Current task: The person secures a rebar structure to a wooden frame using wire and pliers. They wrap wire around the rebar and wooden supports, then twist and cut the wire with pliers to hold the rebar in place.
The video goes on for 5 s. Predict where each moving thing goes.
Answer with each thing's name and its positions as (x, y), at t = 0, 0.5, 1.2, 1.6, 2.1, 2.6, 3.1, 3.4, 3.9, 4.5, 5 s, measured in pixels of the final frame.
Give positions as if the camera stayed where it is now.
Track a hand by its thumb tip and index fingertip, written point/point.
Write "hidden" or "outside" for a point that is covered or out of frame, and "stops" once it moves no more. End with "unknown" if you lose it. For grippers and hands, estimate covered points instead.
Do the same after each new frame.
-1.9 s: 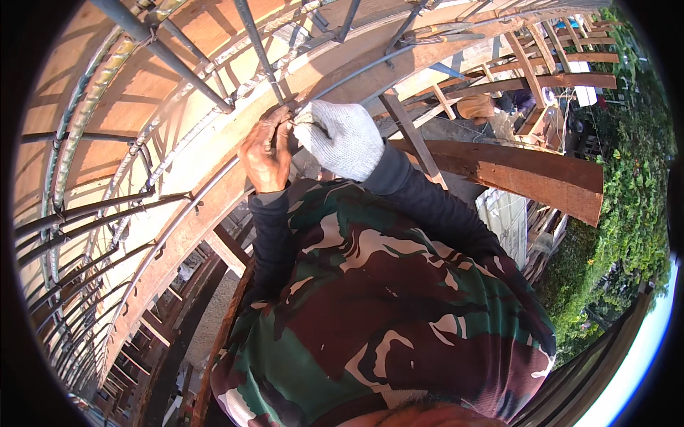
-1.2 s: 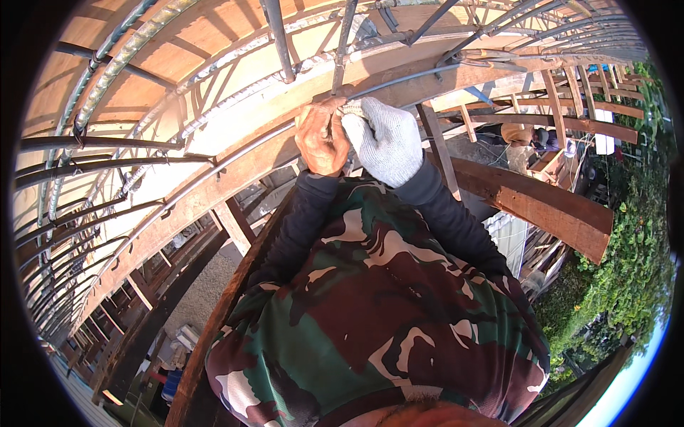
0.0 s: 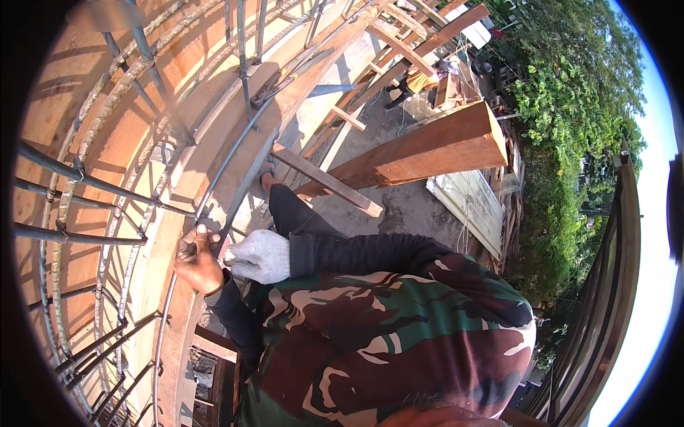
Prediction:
long-handled cutting pliers: (280, 79) (280, 79) (323, 86) (204, 211) (206, 261) (209, 256) (195, 266) (197, 275) (186, 281) (215, 192) (209, 244)
thin tie wire: (214, 246) (198, 214) (197, 224) (191, 222) (195, 226) (194, 226) (194, 227) (192, 231) (193, 237) (202, 210) (201, 206)
left hand: (203, 224)/(202, 226) (204, 233)/(201, 226) (208, 235)/(187, 229) (181, 240)/(175, 232) (209, 237)/(207, 230) (207, 239)/(204, 233) (207, 240)/(204, 233) (209, 240)/(205, 233) (216, 236)/(205, 230) (241, 172)/(216, 152) (254, 202)/(237, 164)
right hand: (237, 269)/(237, 261) (281, 114)/(292, 115) (358, 72)/(360, 69) (247, 183)/(251, 161) (246, 235)/(237, 217) (253, 226)/(245, 210) (253, 230)/(232, 220) (259, 242)/(230, 228) (224, 232)/(212, 202) (255, 114)/(240, 113) (255, 234)/(226, 208)

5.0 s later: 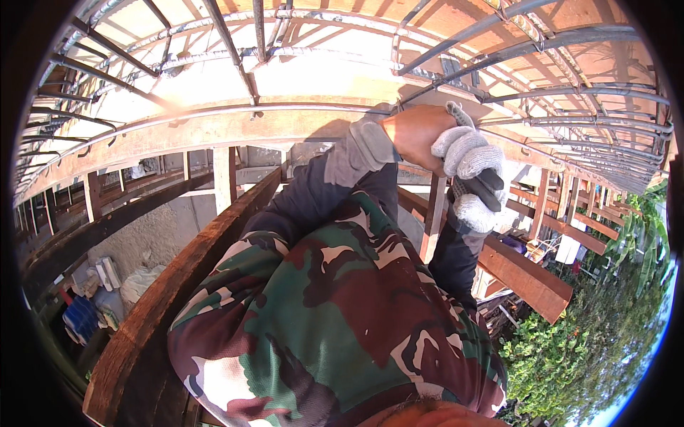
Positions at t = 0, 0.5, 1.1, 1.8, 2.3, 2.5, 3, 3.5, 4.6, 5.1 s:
long-handled cutting pliers: (454, 160) (466, 137) (460, 148) (457, 175) (422, 171) (429, 180) (444, 169) (446, 152) (446, 138) (449, 132)
left hand: (444, 169)/(469, 143) (465, 137)/(470, 126) (468, 153)/(473, 142) (462, 161)/(469, 147) (428, 192)/(445, 181) (443, 182)/(448, 166) (449, 171)/(452, 141) (360, 120)/(363, 98) (368, 118)/(365, 107) (362, 114)/(370, 106)
right hand: (468, 196)/(468, 159) (528, 162)/(522, 139) (519, 176)/(513, 154) (518, 193)/(496, 180) (409, 269)/(411, 233) (427, 263)/(428, 224) (456, 239)/(470, 191) (447, 232)/(474, 192) (488, 199)/(478, 167) (500, 144)/(488, 145)

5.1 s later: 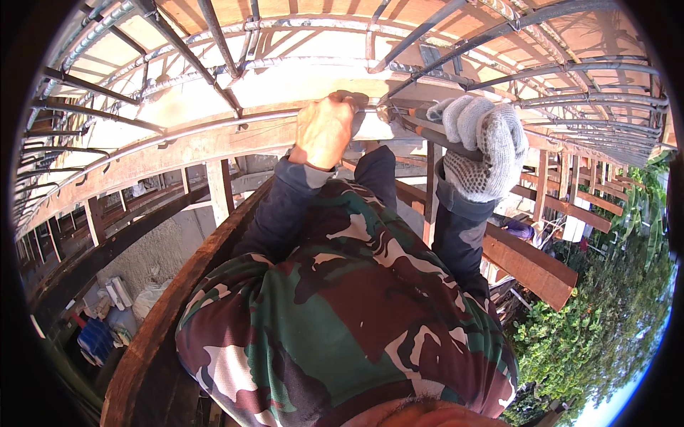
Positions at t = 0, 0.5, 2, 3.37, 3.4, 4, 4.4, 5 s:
long-handled cutting pliers: (430, 128) (501, 157) (469, 89) (483, 102) stops
thin tie wire: (372, 108) (405, 155) (496, 136) (480, 207) (476, 206) (450, 232) (430, 206) (435, 188)
left hand: (346, 116)/(352, 107) (397, 155)/(396, 159) (493, 139)/(481, 147) (492, 181)/(490, 196) (488, 181)/(486, 195) (460, 175)/(458, 186) (439, 209)/(438, 209) (430, 181)/(432, 178)
right hand: (483, 136)/(472, 138) (596, 221)/(582, 206) (511, 126)/(519, 119) (475, 237)/(477, 222) (470, 236)/(473, 222) (444, 262)/(449, 260) (432, 263)/(449, 253) (435, 203)/(440, 202)

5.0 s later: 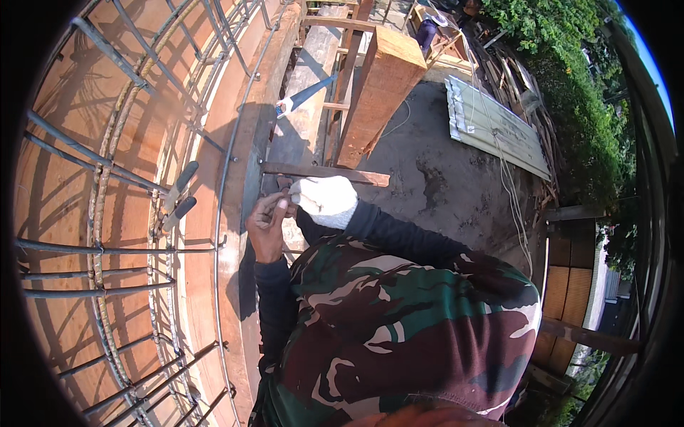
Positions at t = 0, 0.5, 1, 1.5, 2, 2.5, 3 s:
thin tie wire: (289, 196) (297, 200) (290, 182) (266, 150) (238, 144) (230, 134) (224, 140)
left hand: (282, 201)/(283, 195) (292, 209)/(294, 208) (274, 188)/(273, 187) (255, 171)/(249, 167) (230, 180)/(220, 174) (236, 167)/(221, 150) (240, 169)/(221, 161)
right hand: (302, 201)/(301, 195) (315, 202)/(314, 195) (307, 180)/(304, 172) (290, 150)/(289, 144) (256, 127)/(255, 121) (248, 118)/(234, 117) (240, 124)/(230, 122)

